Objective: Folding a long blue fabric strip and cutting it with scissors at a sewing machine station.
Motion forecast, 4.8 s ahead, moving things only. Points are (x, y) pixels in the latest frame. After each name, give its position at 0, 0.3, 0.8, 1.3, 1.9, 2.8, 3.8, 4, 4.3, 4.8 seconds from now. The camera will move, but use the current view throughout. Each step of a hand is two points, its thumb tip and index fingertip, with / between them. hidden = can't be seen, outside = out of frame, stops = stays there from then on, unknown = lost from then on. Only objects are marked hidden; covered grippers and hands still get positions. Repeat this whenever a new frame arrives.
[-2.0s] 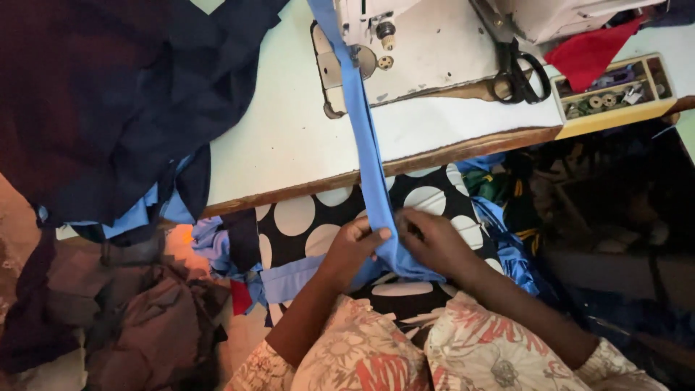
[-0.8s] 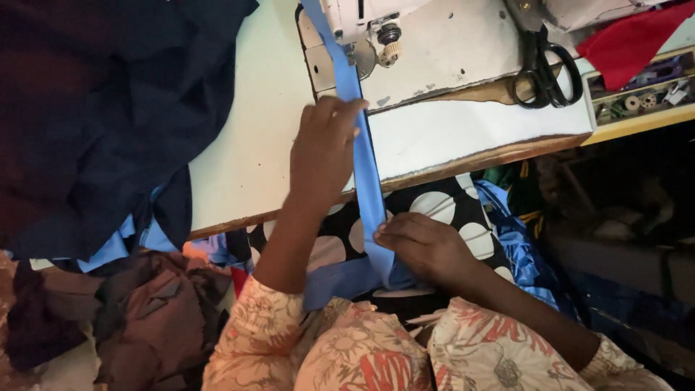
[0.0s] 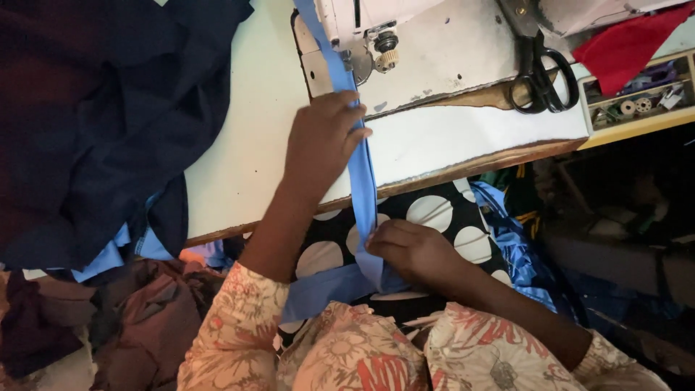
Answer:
long blue fabric strip: (362, 179) (361, 185) (357, 172) (359, 171) (359, 166) (372, 176) (411, 215) (395, 205) (376, 202) (371, 200)
left hand: (370, 127)/(365, 109) (375, 138)/(364, 108) (361, 107)/(357, 85) (371, 131)/(360, 99) (370, 123)/(362, 93) (382, 207)/(365, 208) (441, 252)/(439, 231) (395, 252)/(404, 241) (393, 253)/(392, 248) (398, 265)/(397, 268)
right hand: (375, 253)/(367, 249) (371, 257)/(363, 248) (375, 230)/(363, 219) (371, 218)/(360, 206) (373, 206)/(361, 197) (399, 221)/(401, 209) (444, 257)/(442, 254) (432, 271)/(432, 261) (422, 274)/(417, 271) (397, 278)/(382, 268)

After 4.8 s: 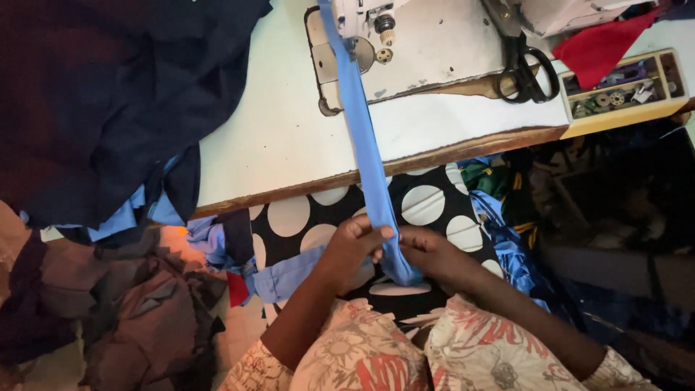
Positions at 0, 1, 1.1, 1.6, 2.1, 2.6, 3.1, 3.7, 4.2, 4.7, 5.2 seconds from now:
long blue fabric strip: (370, 168) (365, 146) (365, 146) (364, 147) (365, 145) (358, 126) (360, 131) (361, 127) (354, 122) (361, 137) (379, 162)
left hand: (394, 229)/(393, 233) (358, 114)/(343, 86) (357, 112)/(351, 84) (369, 108)/(367, 90) (374, 103)/(366, 80) (363, 79)/(350, 60) (365, 108)/(362, 79) (365, 102)/(361, 73) (345, 59)/(339, 30) (358, 159)/(347, 162) (399, 203)/(395, 206)
right hand: (393, 241)/(379, 233) (385, 210)/(377, 199) (383, 205)/(372, 195) (381, 207)/(375, 200) (380, 199)/(372, 187) (377, 162)/(363, 153) (368, 162)/(360, 151) (369, 156)/(363, 147) (368, 99)/(350, 91) (387, 177)/(391, 165) (426, 214)/(407, 191)

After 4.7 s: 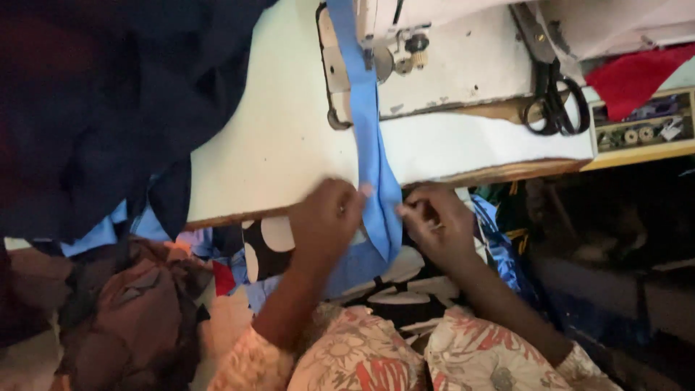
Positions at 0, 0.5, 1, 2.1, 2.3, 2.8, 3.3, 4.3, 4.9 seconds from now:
long blue fabric strip: (371, 163) (394, 201) (379, 195) (372, 173) (374, 157) (365, 133) (366, 142) (376, 186) (378, 173)
left hand: (367, 189)/(354, 187) (416, 254)/(410, 252) (394, 261)/(391, 263) (385, 189)/(377, 154) (382, 160)/(374, 127) (357, 80)/(354, 36) (327, 69)/(323, 46) (400, 269)/(398, 269) (403, 274)/(398, 274)
right hand: (397, 208)/(403, 196) (440, 258)/(420, 228) (397, 261)/(398, 246) (389, 242)/(378, 234) (389, 228)/(381, 217) (383, 149)/(368, 133) (389, 135)/(382, 120) (423, 268)/(412, 261) (402, 265)/(395, 247)

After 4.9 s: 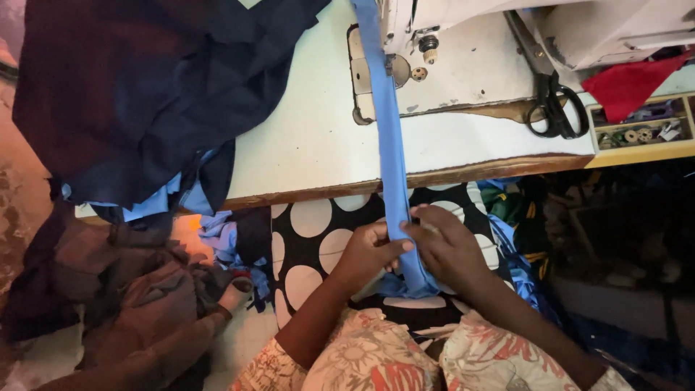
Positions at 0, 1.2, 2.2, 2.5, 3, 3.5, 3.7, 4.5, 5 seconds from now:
long blue fabric strip: (391, 152) (385, 137) (375, 100) (376, 107) (376, 120) (382, 134) (385, 131) (391, 127) (379, 122)
left hand: (412, 244)/(408, 246) (395, 161)/(387, 131) (359, 48)/(366, 25) (358, 132)/(349, 124) (384, 207)/(383, 205) (391, 229)/(392, 232) (403, 229)/(407, 227) (388, 161)/(384, 164) (373, 146)/(377, 128)
right hand: (411, 235)/(405, 218) (400, 225)/(393, 215) (396, 110)/(378, 98) (405, 169)/(405, 164) (388, 210)/(390, 210) (415, 222)/(413, 211) (410, 232)/(406, 226) (405, 235)/(403, 233) (412, 241)/(408, 232)

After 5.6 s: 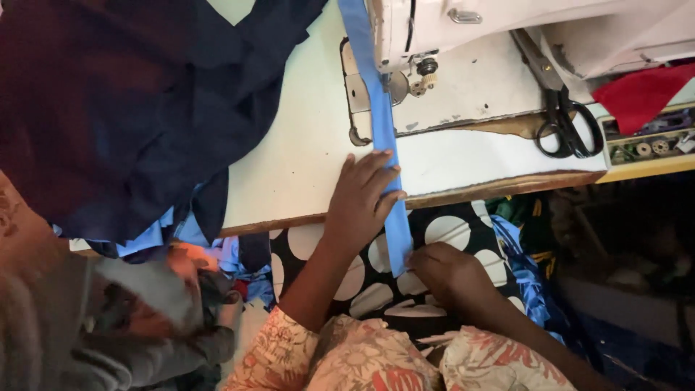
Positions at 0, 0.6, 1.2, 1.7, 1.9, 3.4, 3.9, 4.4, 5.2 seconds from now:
long blue fabric strip: (383, 136) (380, 97) (375, 88) (372, 85) (373, 83) (331, 18) (287, 43) (293, 102) (296, 140)
black-handled scissors: (557, 100) (557, 100) (557, 100) (557, 100) (557, 100) (557, 100) (557, 100) (557, 100) (548, 147)
left hand: (400, 191)/(398, 173) (385, 109)/(382, 97) (386, 98)/(383, 89) (395, 151)/(391, 106) (395, 147)/(391, 105) (364, 59)/(363, 46) (298, 96)/(283, 94) (333, 232)/(325, 233) (352, 229)/(345, 237)
right hand: (419, 269)/(409, 263) (399, 194)/(398, 185) (395, 173)/(393, 166) (395, 185)/(394, 174) (394, 185)/(390, 174) unknown

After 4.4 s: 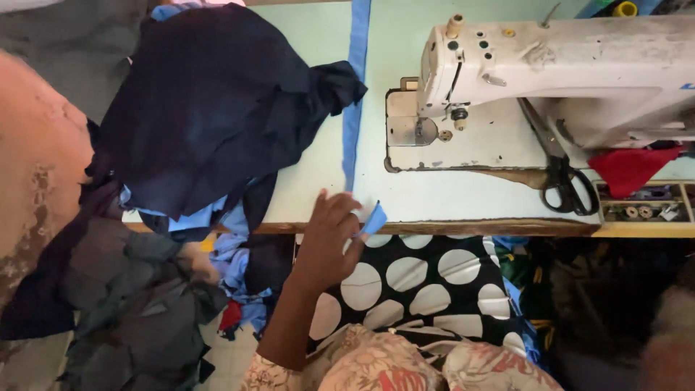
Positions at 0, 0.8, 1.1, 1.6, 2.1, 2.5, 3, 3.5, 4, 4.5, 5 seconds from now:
long blue fabric strip: (351, 125) (347, 154) (353, 153) (363, 148) (366, 147) (368, 151) (374, 158) (376, 153) (373, 151) (375, 153) (382, 158)
black-handled scissors: (557, 163) (549, 199) (540, 218) (463, 293) (448, 288) (455, 291) (451, 283) (446, 276) (442, 284) (446, 279) (449, 279)
left hand: (363, 234)/(356, 234) (381, 233)/(371, 241) (385, 229)/(373, 246) (399, 217)/(403, 220) (404, 222)/(407, 220) (405, 222)/(407, 232) (408, 224)/(413, 229) (413, 228)/(419, 233) (414, 228)/(417, 232) (408, 225)/(403, 239) (418, 238)/(418, 249)

